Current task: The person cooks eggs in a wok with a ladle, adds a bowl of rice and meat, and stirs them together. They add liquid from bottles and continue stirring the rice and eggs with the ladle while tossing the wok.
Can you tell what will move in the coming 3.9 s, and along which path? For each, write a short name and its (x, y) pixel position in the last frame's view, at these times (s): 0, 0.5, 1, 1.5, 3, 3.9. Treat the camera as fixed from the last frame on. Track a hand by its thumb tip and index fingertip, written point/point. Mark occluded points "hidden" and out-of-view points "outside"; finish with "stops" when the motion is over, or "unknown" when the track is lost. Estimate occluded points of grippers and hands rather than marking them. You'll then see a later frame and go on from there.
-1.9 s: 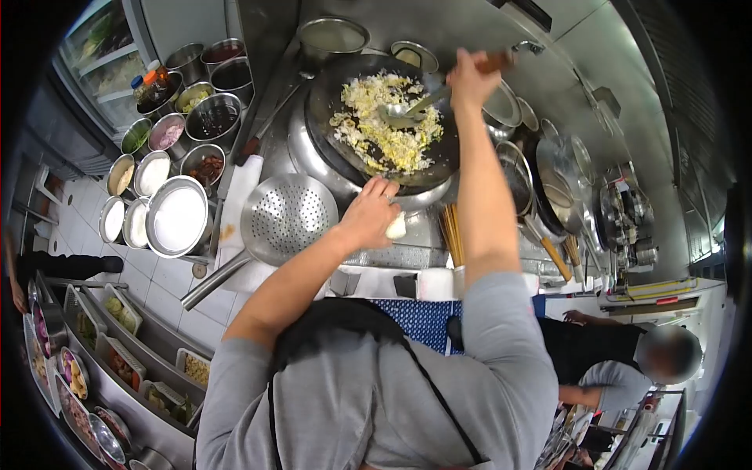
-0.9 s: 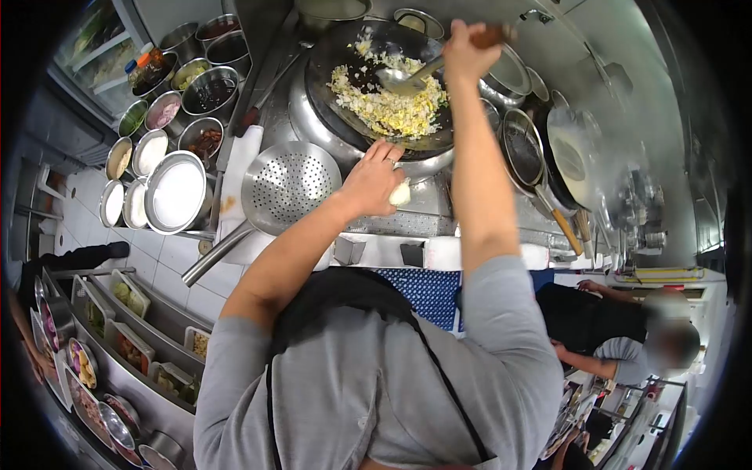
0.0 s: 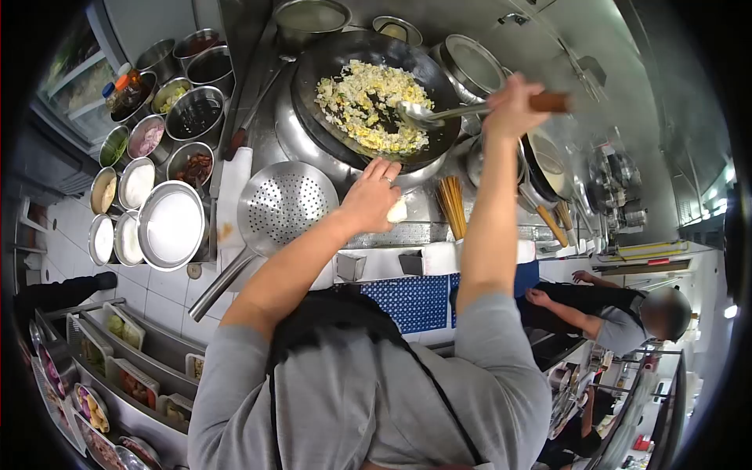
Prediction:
black wok: (375, 101) (388, 106) (393, 106) (398, 111) (403, 145) (383, 105)
steel ladle with wooden handle: (470, 110) (456, 79) (427, 70) (451, 84) (493, 100) (453, 108)
pale yellow cloth: (397, 210) (397, 209) (402, 208) (402, 214) (385, 245) (377, 165)
left hand: (389, 220)/(392, 193) (391, 224)/(394, 196) (399, 223)/(398, 196) (403, 228)/(405, 197) (385, 223)/(393, 223) (377, 152)/(382, 155)
right hand: (500, 73)/(504, 93) (473, 22)/(482, 38) (446, 37)/(453, 57) (469, 32)/(474, 47) (568, 14)/(574, 25) (478, 69)/(484, 91)

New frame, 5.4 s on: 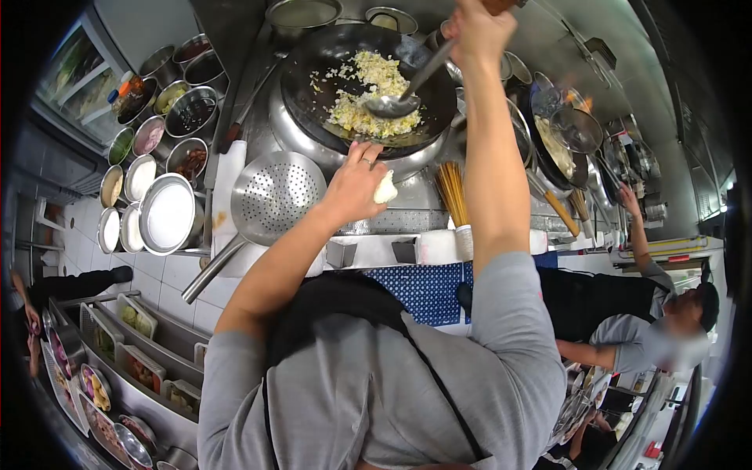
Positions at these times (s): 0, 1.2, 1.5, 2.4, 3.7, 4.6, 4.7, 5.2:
steel ladle with wooden handle: (435, 61) (418, 54) (397, 54) (423, 58) (435, 84) (411, 52) (405, 59) (461, 74)
right hand: outside/(471, 12) (436, 18)/(442, 32) (416, 23)/(425, 41) outside/(455, 14) (456, 54)/(466, 71) (433, 20)/(444, 40) (421, 27)/(435, 43) (508, 30)/(520, 54)

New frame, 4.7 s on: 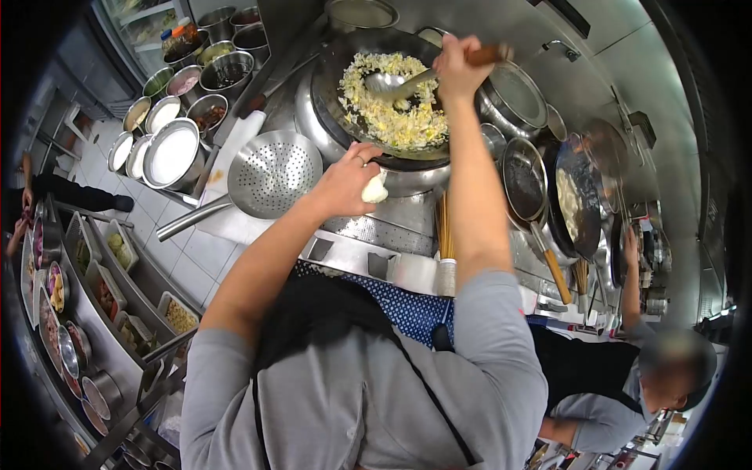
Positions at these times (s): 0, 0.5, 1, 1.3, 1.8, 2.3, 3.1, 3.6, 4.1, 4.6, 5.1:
steel ladle with wooden handle: (431, 73) (481, 98) (452, 95) (319, 103) (313, 113) stops
pale yellow cloth: (375, 188) (373, 190) (277, 198) (195, 183) (150, 183) (134, 191) (138, 179) (173, 179) (189, 209) (180, 184) (132, 191)
dark sauce bottle with orange cap: (182, 42) (182, 42) (182, 42) (182, 42) (182, 42) (181, 42) outside (365, 80) (436, 106) (430, 101) (178, 14)
left hand: (372, 200)/(375, 173) (369, 202)/(373, 176) (284, 216)/(284, 194) (198, 189)/(208, 172) (151, 184)/(161, 172) (134, 191)/(144, 180) (134, 180)/(150, 165) (170, 179)/(186, 161) (188, 210)/(195, 190) (179, 188)/(194, 170) (132, 192)/(144, 177)
right hand: (445, 38)/(456, 56) (525, 49)/(534, 75) (467, 51)/(472, 72) (247, 112)/(254, 106) (194, 112)/(205, 83) (174, 57)/(194, 35) outside (364, 105)/(380, 75) (441, 128)/(445, 107) (412, 109)/(443, 82) (162, 28)/outside

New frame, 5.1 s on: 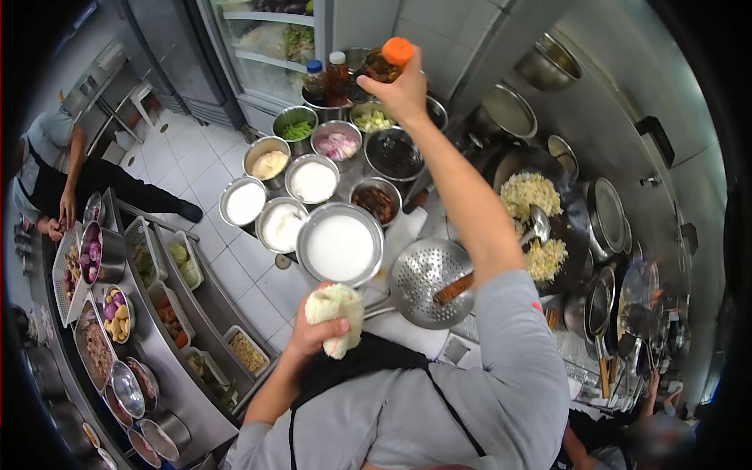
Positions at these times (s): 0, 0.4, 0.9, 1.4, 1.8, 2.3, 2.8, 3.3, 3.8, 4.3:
steel ladle with wooden handle: (517, 244) (517, 244) (517, 244) (539, 266) (569, 264) (557, 301) (566, 321) (568, 260) (578, 316) (569, 284)
pale yellow cloth: (335, 315) (293, 309) (330, 292) (394, 307) (452, 375) (442, 386) (463, 396) (472, 379) (473, 376) (457, 394)
dark sauce bottle with orange cap: (381, 68) (336, 85) stops
left hand: (346, 324)/(346, 297) (299, 317)/(299, 292) (332, 300)/(345, 280) (398, 313)/(405, 280) (460, 385)/(458, 365) (442, 398)/(441, 383) (460, 404)/(465, 392) (476, 380)/(479, 370) (471, 384)/(474, 374) (453, 405)/(458, 391)
right hand: (362, 80)/(398, 50) (325, 97)/(345, 72) (519, 210)/(512, 206) (515, 290)/(520, 277) (564, 287)/(568, 276) (565, 336)/(571, 313) (569, 356)/(578, 335) (569, 279)/(568, 267) (583, 361)/(590, 338) (568, 321)/(574, 303)

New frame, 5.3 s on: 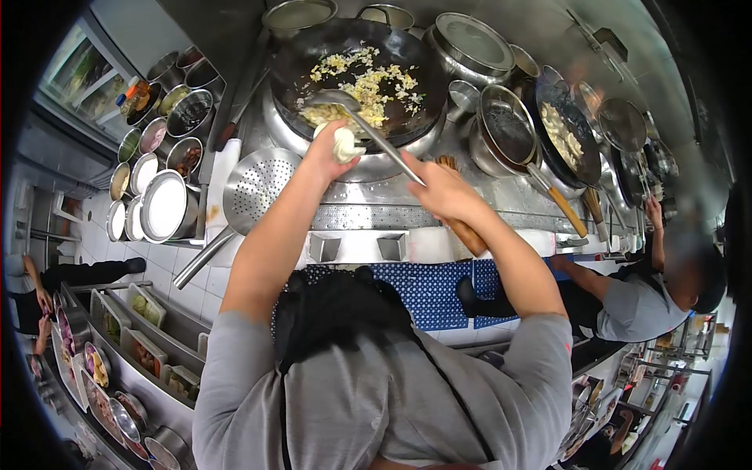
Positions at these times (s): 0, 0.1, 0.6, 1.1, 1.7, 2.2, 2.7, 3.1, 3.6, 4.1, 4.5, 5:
black wok: (358, 82) (360, 82) (350, 90) (354, 88) (357, 98) (357, 89) (356, 83) (356, 80) (358, 82) (356, 94) (355, 107) (361, 86)
steel ladle with wooden handle: (391, 155) (404, 144) (369, 217) (388, 180) (397, 148) (405, 153) (412, 150) (389, 162) (379, 155) (395, 202) (402, 152) (392, 137)
pale yellow cloth: (343, 142) (352, 144) (325, 147) (328, 142) (329, 201) (336, 153) (336, 139) (335, 143) (343, 134) (327, 165) (317, 189) (322, 167)
left hand: (341, 121)/(350, 128) (348, 127)/(354, 130) (318, 127)/(329, 132) (324, 123)/(334, 130) (329, 180)/(337, 178) (332, 139)/(338, 140) (332, 122)/(338, 126) (334, 124)/(341, 132) (343, 118)/(348, 119) (333, 148)/(334, 148) (324, 181)/(324, 173) (326, 158)/(328, 157)
right hand: (413, 180)/(409, 152) (417, 171)/(418, 143) (378, 261)/(384, 213) (386, 197)/(389, 160) (402, 186)/(407, 153) (415, 184)/(424, 167) (422, 183)/(426, 158) (405, 188)/(405, 157) (390, 185)/(392, 152) (425, 253)/(418, 212) (411, 186)/(417, 152) (395, 168)/(404, 139)

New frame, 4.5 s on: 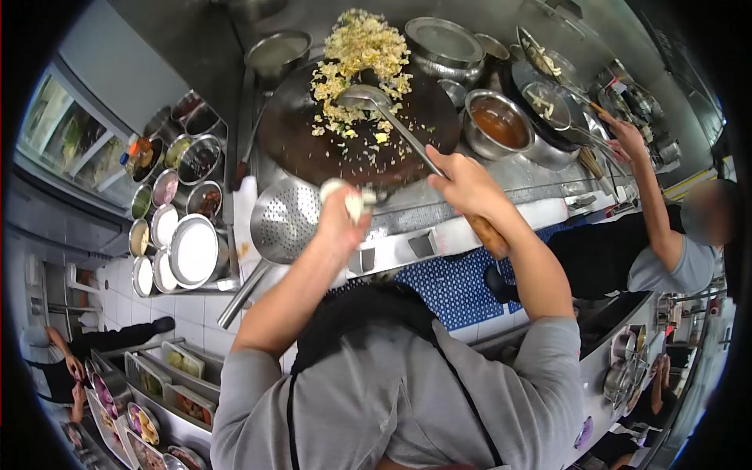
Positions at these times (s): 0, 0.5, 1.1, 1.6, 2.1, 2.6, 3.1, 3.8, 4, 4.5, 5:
black wok: (360, 123) (356, 105) (338, 113) (345, 107) (348, 103) (348, 105) (342, 115) (355, 119) (352, 112) (345, 119) (349, 113)
steel ladle with wooden handle: (419, 149) (405, 140) (405, 161) (411, 94) (393, 69) (368, 76) (386, 91) (400, 60) (387, 99) (390, 57) (407, 70)
pale yellow cloth: (349, 200) (345, 181) (343, 164) (334, 156) (336, 156) (336, 156) (354, 167) (359, 210) (357, 170) (355, 205) (357, 183)
left hand: (354, 191)/(352, 184) (348, 172)/(349, 171) (343, 151)/(346, 150) (337, 145)/(338, 148) (337, 141)/(340, 147) (335, 141)/(338, 145) (348, 151)/(356, 151) (363, 199)/(364, 196) (353, 160)/(357, 160) (354, 194)/(356, 189) (352, 172)/(355, 170)
right hand: (435, 176)/(431, 146) (414, 166)/(415, 139) (424, 188)/(415, 157) (445, 104)/(428, 86) (398, 23)/(414, 50) (365, 47)/(377, 62) (394, 8)/(412, 34) (418, 2)/(431, 23) (409, 61)/(416, 81) outside/(419, 12) outside/(425, 0)

